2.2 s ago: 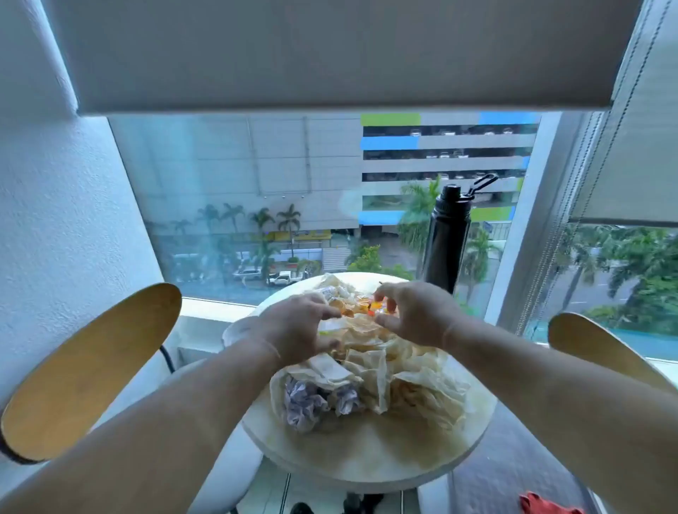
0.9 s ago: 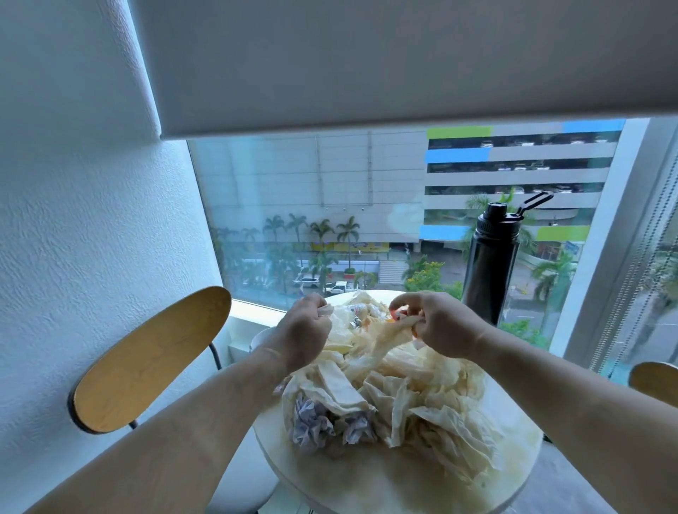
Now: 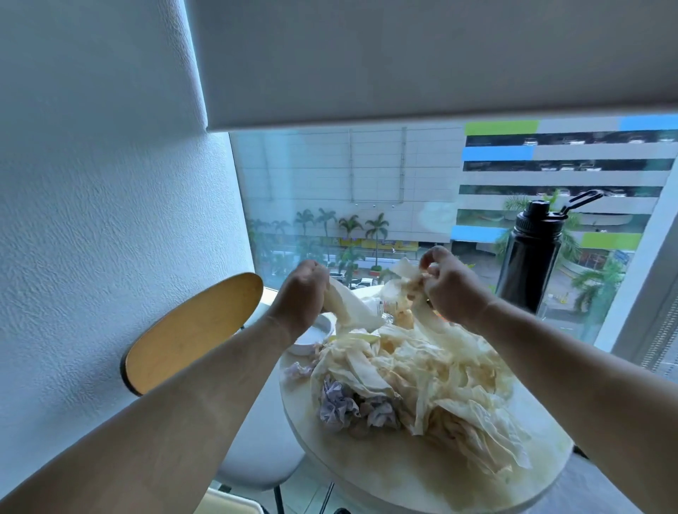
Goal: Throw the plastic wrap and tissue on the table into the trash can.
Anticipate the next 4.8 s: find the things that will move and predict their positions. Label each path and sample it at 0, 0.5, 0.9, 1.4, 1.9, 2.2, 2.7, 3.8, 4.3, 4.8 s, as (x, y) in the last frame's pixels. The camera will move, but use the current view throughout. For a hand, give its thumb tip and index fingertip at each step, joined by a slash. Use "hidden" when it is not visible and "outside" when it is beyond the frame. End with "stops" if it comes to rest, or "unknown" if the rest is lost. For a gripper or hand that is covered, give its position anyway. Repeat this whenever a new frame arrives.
white tissue with green scrap: (350, 307) (284, 299) (174, 353) (144, 447) (168, 508) outside outside stops
long beige tissue: (415, 297) (336, 286) (212, 352) (171, 454) outside outside outside stops
left hand: (326, 273)/(327, 284) (250, 287)/(258, 274) (148, 353)/(148, 327) (139, 441)/(151, 428) (160, 512)/(179, 502) outside outside (224, 336)/(229, 335) (351, 309)/(354, 306) (377, 306)/(385, 291)
right hand: (430, 277)/(417, 277) (351, 256)/(333, 237) (233, 318)/(207, 311) (195, 420)/(189, 417) (222, 501)/(204, 494) outside outside (269, 348)/(266, 333) (427, 318)/(418, 307) (464, 313)/(457, 302)

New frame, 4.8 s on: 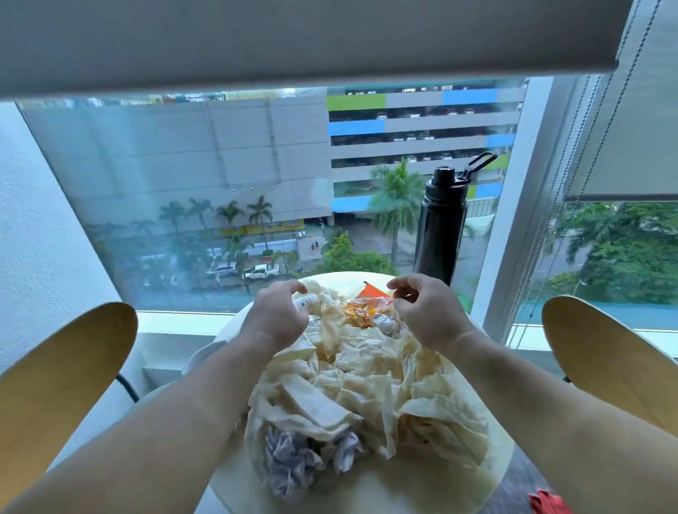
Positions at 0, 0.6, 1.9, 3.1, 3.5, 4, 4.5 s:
small white plastic bottle with tissue: (316, 304) (318, 306) (260, 269) outside outside outside outside
orange plastic wrapper with tissue: (367, 304) (364, 301) (348, 236) outside outside outside outside
left hand: (301, 311)/(305, 291) (315, 323)/(310, 296) (256, 263)/(236, 240) outside outside outside outside
right hand: (399, 297)/(389, 287) (356, 319)/(369, 287) (370, 239)/(353, 229) outside outside outside outside

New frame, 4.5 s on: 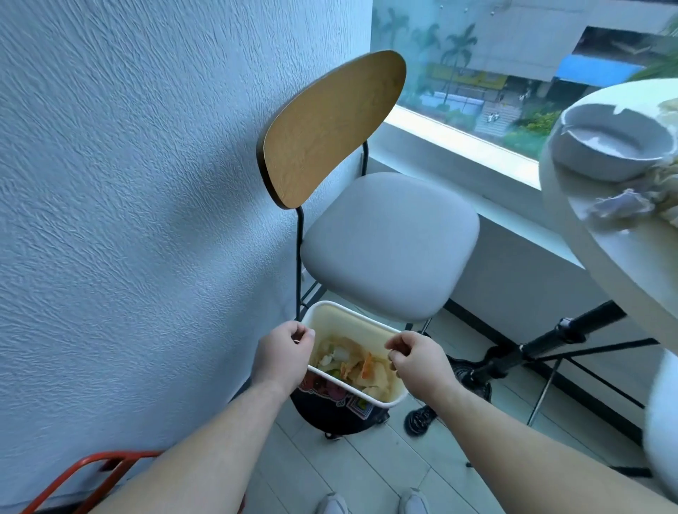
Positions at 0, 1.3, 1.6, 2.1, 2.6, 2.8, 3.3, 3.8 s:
left hand: (309, 330)/(310, 345) outside outside outside outside outside outside outside
right hand: (400, 353)/(386, 349) outside outside outside outside outside outside outside

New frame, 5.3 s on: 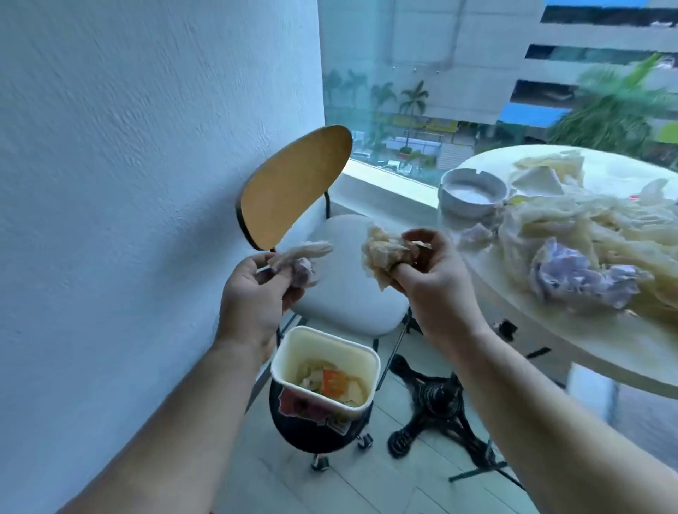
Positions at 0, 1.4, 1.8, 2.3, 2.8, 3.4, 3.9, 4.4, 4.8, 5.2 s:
folded napkin with white paper scrap: (300, 261) (320, 379) stops
crumpled beige tissue: (387, 254) (346, 387) stops
small crumpled paper ball with tissue: (622, 284) (622, 284) (622, 284) (622, 284) (634, 282) (672, 187) outside outside outside (651, 173)
flattened paper cup: hidden hidden hidden hidden hidden outside (675, 254) outside (677, 181) (669, 226)
left hand: (294, 264)/(286, 260) (312, 318)/(315, 313) (396, 255)/(403, 247) (648, 249)/(660, 230) (647, 278)/(661, 272) (634, 193)/(663, 192) (665, 217)/(664, 203) (662, 133)/outside (648, 140)/outside (652, 213)/(630, 198)
right hand: (396, 269)/(402, 241) (398, 316)/(385, 311) (495, 259)/(476, 248) outside outside outside outside outside outside outside

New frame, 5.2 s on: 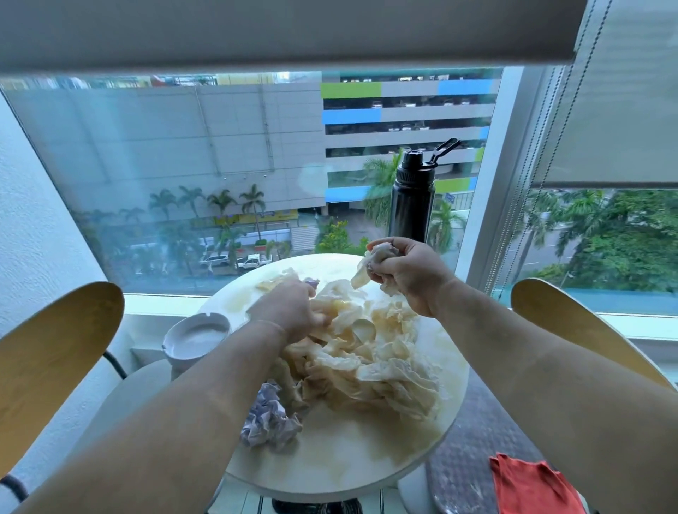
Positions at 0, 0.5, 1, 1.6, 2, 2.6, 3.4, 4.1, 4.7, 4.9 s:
small crumpled paper ball with tissue: (312, 289) (322, 264) (269, 249) outside outside outside outside stops
crumpled tissue and paper wad: (376, 263) (388, 272) (341, 264) (63, 353) outside outside outside stops
flattened paper cup: (350, 318) (335, 319) stops
left hand: (331, 315)/(318, 306) (292, 261)/(303, 255) (250, 238)/(246, 227) outside outside outside outside (102, 328)/(113, 308) (277, 279)/(283, 265) (263, 303)/(293, 278)
right hand: (374, 270)/(369, 256) (386, 266)/(375, 257) (364, 276)/(338, 262) (112, 329)/(109, 311) (21, 493)/(32, 458) outside outside (210, 309)/(187, 303) (359, 258)/(344, 250) (366, 259)/(356, 251)

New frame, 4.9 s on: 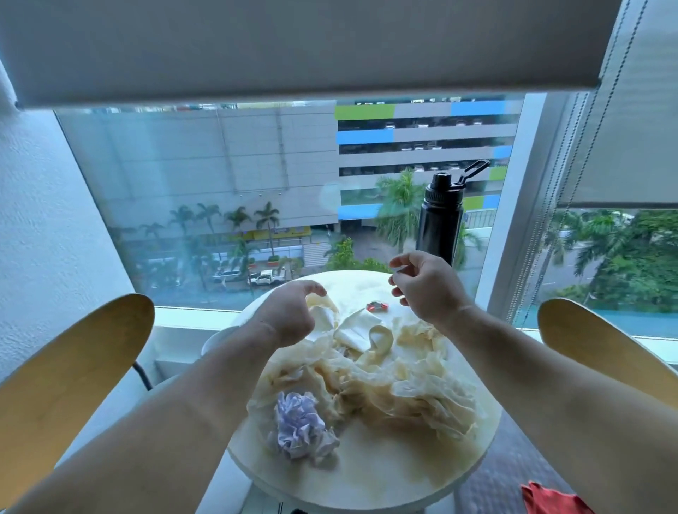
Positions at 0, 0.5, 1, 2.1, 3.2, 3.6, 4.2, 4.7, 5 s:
flattened paper cup with tissue: (321, 319) (327, 324) (310, 322) (208, 301) outside outside outside stops
flattened paper cup: (363, 332) (364, 329) (370, 326) (338, 283) outside outside outside stops
small red candy wrapper: (377, 307) (377, 307) hidden hidden hidden outside outside stops
left hand: (298, 317)/(325, 293) (313, 336)/(331, 314) (311, 320)/(314, 303) (195, 307)/(159, 286) outside outside outside outside outside
right hand: (398, 276)/(389, 268) (366, 327)/(378, 295) (387, 315)/(379, 317) (358, 274)/(344, 259) outside outside outside outside (102, 503)/(87, 497)

